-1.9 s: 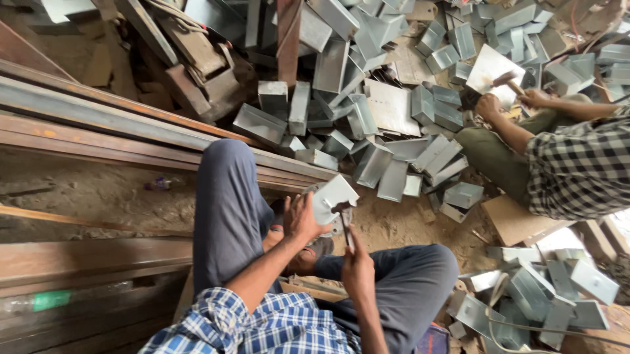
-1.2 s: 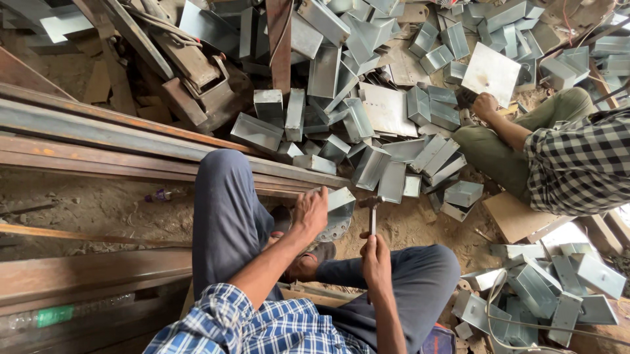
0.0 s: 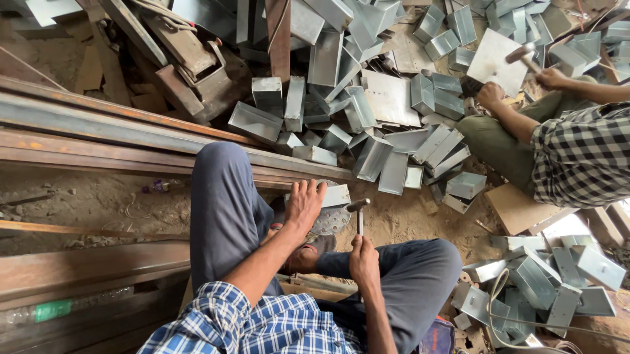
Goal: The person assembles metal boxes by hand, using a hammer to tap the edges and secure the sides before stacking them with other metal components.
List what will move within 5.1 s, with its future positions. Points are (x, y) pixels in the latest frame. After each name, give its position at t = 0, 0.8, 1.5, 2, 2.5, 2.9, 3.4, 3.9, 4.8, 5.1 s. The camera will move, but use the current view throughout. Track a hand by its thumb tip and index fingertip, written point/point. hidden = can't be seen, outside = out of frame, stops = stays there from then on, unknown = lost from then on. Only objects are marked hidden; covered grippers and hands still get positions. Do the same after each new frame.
ball-peen hammer: (360, 222) (354, 208) (433, 219) (366, 225) (362, 221) (360, 218) (348, 224) (350, 223) (321, 229) (332, 235)
open galvanized metal box: (331, 198) (330, 192) (330, 192) (326, 192) (318, 199) (328, 199) (333, 187) (319, 194) (316, 177) (321, 207)
left hand: (316, 194)/(319, 184) (315, 199)/(318, 185) (316, 205)/(312, 178) (322, 208)/(310, 177) (327, 193)/(303, 176) (325, 196)/(318, 181) (331, 184)/(323, 168) (321, 200)/(310, 191) (299, 188)/(302, 173) (310, 217)/(305, 206)
right hand: (360, 236)/(357, 242) (351, 224)/(357, 219) (410, 228)/(396, 230) (363, 235)/(357, 243) (361, 231)/(353, 243) (359, 230)/(353, 240) (353, 238)/(352, 248) (351, 238)/(345, 245) (322, 243)/(326, 241) (353, 231)/(351, 224)

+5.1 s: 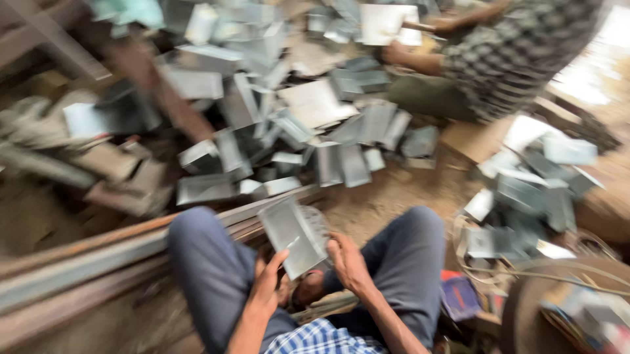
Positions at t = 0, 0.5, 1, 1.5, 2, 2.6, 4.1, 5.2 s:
ball-peen hammer: (318, 255) (339, 259) (339, 259) (311, 250) (315, 249) (312, 256) stops
open galvanized metal box: (292, 236) (395, 215) hidden hidden hidden hidden hidden hidden
left hand: (284, 251)/(277, 241) (278, 252)/(271, 224) (238, 247)/(239, 236) (234, 246)/(234, 237) (230, 250)/(230, 242) (229, 253)/(227, 242) (229, 254)/(230, 247) (220, 254)/(220, 247)
right hand: (331, 244)/(328, 238) (419, 222)/(406, 218) (407, 225)/(403, 218) (322, 260)/(322, 264) (325, 261)/(330, 256) (325, 269)/(330, 266) (323, 262)/(328, 268) (326, 264)/(330, 261)

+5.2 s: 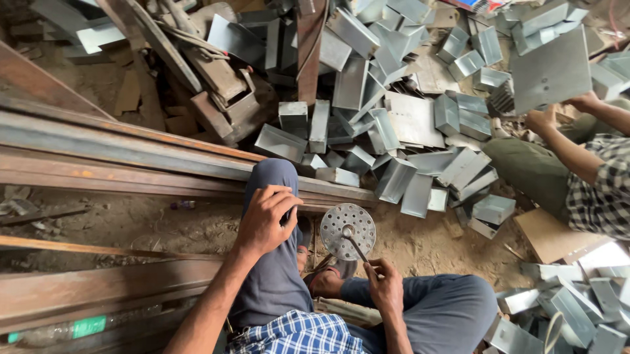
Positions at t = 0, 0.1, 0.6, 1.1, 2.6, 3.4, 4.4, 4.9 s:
ball-peen hammer: (358, 251) (366, 246) (359, 251) (361, 251) (371, 262) (371, 262) (376, 258) (378, 256)
open galvanized metal box: (493, 209) (493, 209) (493, 209) (493, 209) (494, 213) (412, 278) (342, 298) (348, 273)
left hand: (296, 209)/(298, 203) (296, 210)/(299, 204) (309, 207)/(309, 202) (375, 227)/(373, 203) (374, 229)/(365, 195) (367, 245)/(358, 202) (315, 251)/(374, 265) (334, 266)/(355, 249)
right hand: (367, 264)/(371, 263) (372, 258)/(376, 261) (366, 260)/(368, 260) (366, 261)/(373, 265) (490, 209)/(496, 213) (430, 273)/(423, 268) (360, 290)/(364, 282) (380, 284)/(379, 285)

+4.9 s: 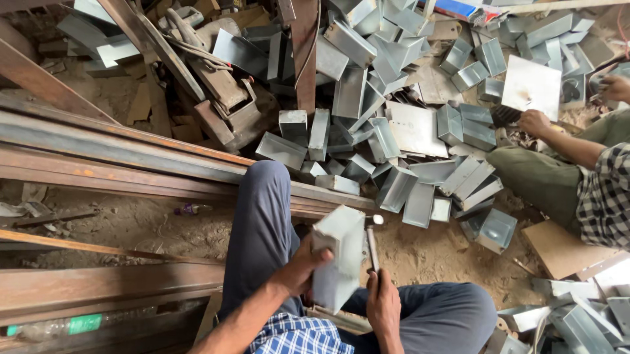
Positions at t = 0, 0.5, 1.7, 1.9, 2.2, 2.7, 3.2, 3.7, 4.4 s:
ball-peen hammer: (372, 248) (404, 267) (371, 230) (383, 228) (380, 239) (375, 247) (366, 219) (385, 208) (359, 198)
open galvanized metal box: (338, 258) (340, 219) stops
left hand: (321, 246)/(346, 236) (348, 247)/(328, 202) (346, 247)/(328, 201) (346, 248)/(330, 202) (346, 247)/(326, 200) (345, 247)/(326, 201) stops
right hand: (373, 275)/(373, 276) (390, 297)/(393, 287) (370, 261)/(377, 234) (381, 262)/(390, 235) (380, 270)/(387, 243) (377, 279)/(384, 251) (365, 250)/(371, 224) (376, 235)/(381, 217) (364, 239)/(364, 206)

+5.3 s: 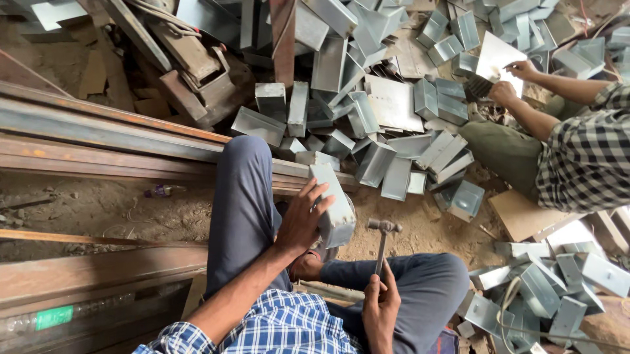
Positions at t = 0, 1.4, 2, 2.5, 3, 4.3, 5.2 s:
ball-peen hammer: (381, 253) (381, 252) (360, 237) (346, 211) (413, 202) (345, 202) (368, 204)
open galvanized metal box: (332, 205) (320, 224) stops
left hand: (327, 224)/(330, 195) (328, 223)/(306, 209) (322, 219)/(309, 210) (325, 218)/(292, 207) (322, 217)/(291, 213) stops
right hand: (373, 277)/(384, 260) (373, 274)/(383, 258) (360, 266)/(369, 238) (350, 244)/(352, 212) (393, 230)/(419, 211) (342, 227)/(345, 203) (362, 232)/(374, 208)

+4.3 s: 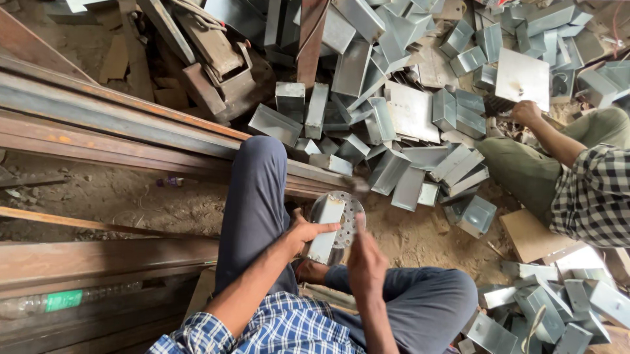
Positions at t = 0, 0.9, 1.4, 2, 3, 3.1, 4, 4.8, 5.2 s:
ball-peen hammer: (359, 211) (383, 215) (385, 223) (378, 239) (363, 228) (372, 227) (381, 245) (383, 247) (394, 228)
open galvanized metal box: (325, 228) (324, 229) (324, 229) (331, 218) (337, 217) (340, 217) (340, 217) (346, 218) (343, 213)
left hand: (336, 228)/(298, 215) (336, 229)/(296, 214) (337, 228)/(300, 216) (333, 247)/(308, 202) (330, 242)/(321, 205) (329, 241)/(322, 208) (338, 244)/(316, 195) (325, 242)/(331, 201) (333, 239)/(322, 203)
right hand: (354, 236)/(360, 212) (374, 243)/(389, 220) (373, 249)/(391, 228) (373, 260)/(370, 257) (356, 254)/(367, 249) (363, 251)/(364, 257) (374, 264)/(363, 267) (374, 264)/(365, 269) (387, 252)/(383, 257)

